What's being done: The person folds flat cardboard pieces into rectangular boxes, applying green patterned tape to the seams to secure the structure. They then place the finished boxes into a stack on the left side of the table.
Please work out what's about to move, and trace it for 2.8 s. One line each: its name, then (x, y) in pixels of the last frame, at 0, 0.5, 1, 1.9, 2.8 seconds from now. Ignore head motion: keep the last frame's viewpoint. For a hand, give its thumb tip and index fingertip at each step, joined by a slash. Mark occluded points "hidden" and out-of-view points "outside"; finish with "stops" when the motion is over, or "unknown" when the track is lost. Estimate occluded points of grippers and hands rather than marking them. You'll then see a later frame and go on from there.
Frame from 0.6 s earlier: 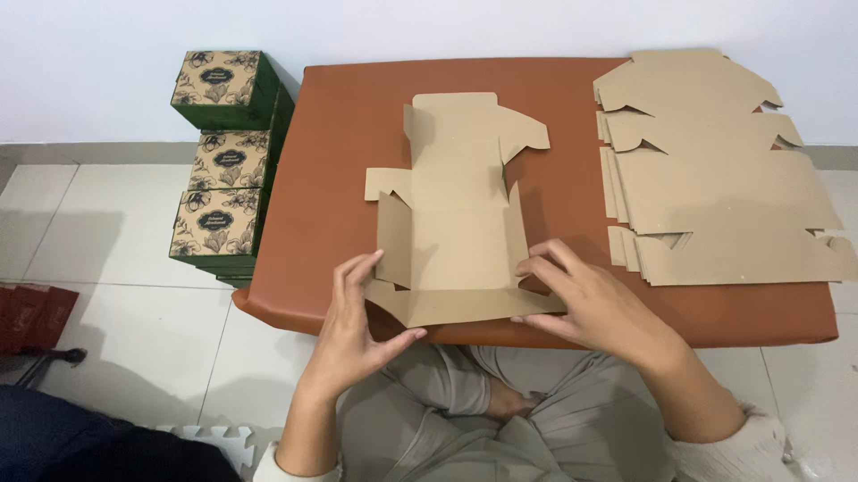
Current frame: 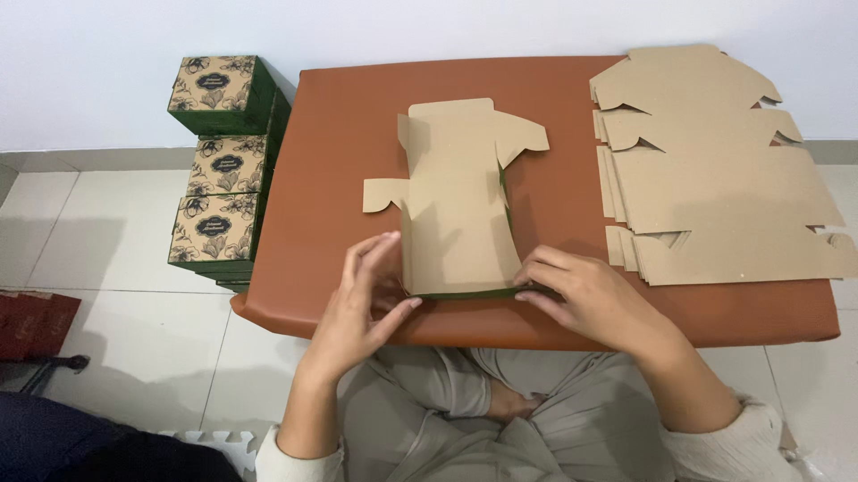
die-cut cardboard box blank with green outer side: (456, 208) (456, 205) (500, 195) (489, 188) (461, 196)
left hand: (414, 303)/(396, 235) (415, 296)/(427, 267) (392, 268)/(419, 241) (444, 291)/(445, 285) (460, 343)/(459, 329)
right hand: (526, 300)/(526, 292) (526, 289)/(521, 277) (489, 322)/(479, 305) (482, 290)/(469, 257) (477, 312)/(464, 304)

